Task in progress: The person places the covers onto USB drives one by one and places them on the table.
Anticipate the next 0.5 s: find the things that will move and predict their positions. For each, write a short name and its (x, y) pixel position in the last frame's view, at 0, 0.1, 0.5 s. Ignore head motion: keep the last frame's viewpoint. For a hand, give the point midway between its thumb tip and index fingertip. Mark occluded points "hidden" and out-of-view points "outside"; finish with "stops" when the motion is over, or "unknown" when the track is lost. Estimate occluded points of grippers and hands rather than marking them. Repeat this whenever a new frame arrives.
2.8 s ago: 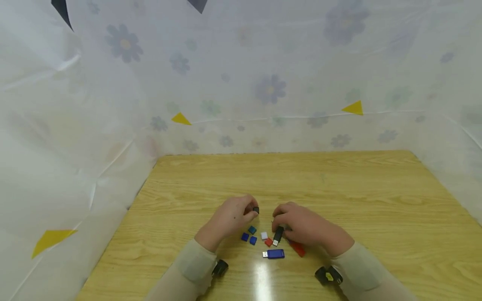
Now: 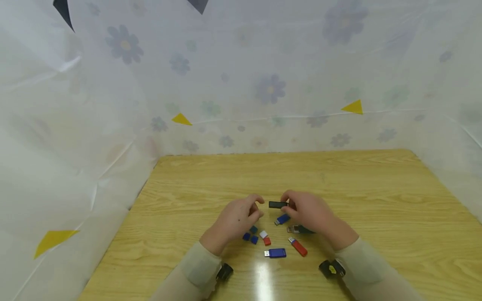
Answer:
black USB drive: (280, 205) (282, 203) (285, 194)
black USB cap: (271, 204) (273, 202) (277, 194)
right hand: (283, 208) (285, 206) (288, 196)

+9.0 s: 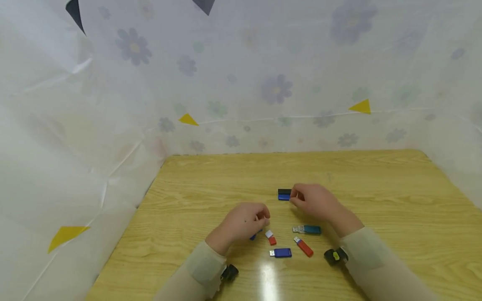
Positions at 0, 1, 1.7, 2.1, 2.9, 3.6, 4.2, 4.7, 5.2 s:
white USB drive: (300, 230) (300, 230) (302, 230) (302, 227) (289, 214) (286, 214) (283, 216) (282, 212) (279, 212)
white USB cap: (269, 234) (268, 235) (267, 233) (269, 223) (268, 212) stops
left hand: (271, 220) (271, 237) (269, 234) (272, 224) (274, 213) stops
right hand: (294, 201) (300, 212) (307, 229) (306, 227) (290, 217) (285, 217) (282, 219) (280, 216) (280, 216)

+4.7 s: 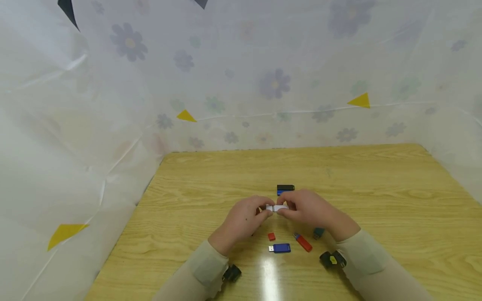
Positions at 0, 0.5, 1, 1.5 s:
white USB drive: (280, 208) (278, 208) (278, 206) (290, 195)
white USB cap: (270, 208) (268, 209) (268, 207) (282, 193)
left hand: (276, 210) (274, 211) (274, 208) (267, 204)
right hand: (279, 212) (278, 212) (277, 210) (293, 198)

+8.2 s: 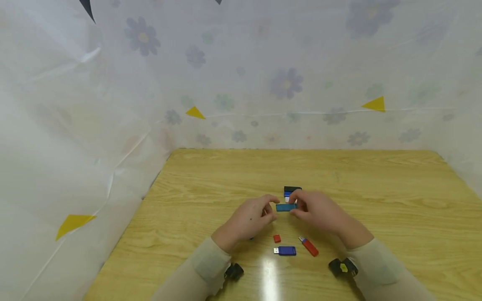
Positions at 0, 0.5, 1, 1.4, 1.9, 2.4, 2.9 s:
teal USB drive: (288, 207) (299, 208) (296, 206) stops
teal USB cap: (279, 207) (290, 207) stops
dark blue USB cap: (251, 236) (251, 236) (251, 236) (251, 236) (252, 233) (254, 222) (258, 210)
left hand: (281, 209) (278, 211) (277, 214) (268, 221) (254, 236) (257, 226) (264, 216)
right hand: (293, 210) (302, 210) (301, 206) (302, 207) (302, 209) (299, 210) (286, 229)

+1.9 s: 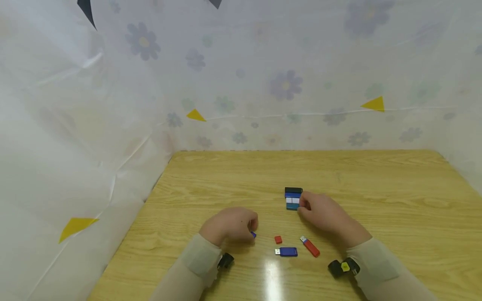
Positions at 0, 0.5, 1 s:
dark blue USB cap: (253, 234) (255, 223) (259, 211)
left hand: (255, 237) (258, 227) (265, 217)
right hand: (303, 210) (300, 210) (287, 230)

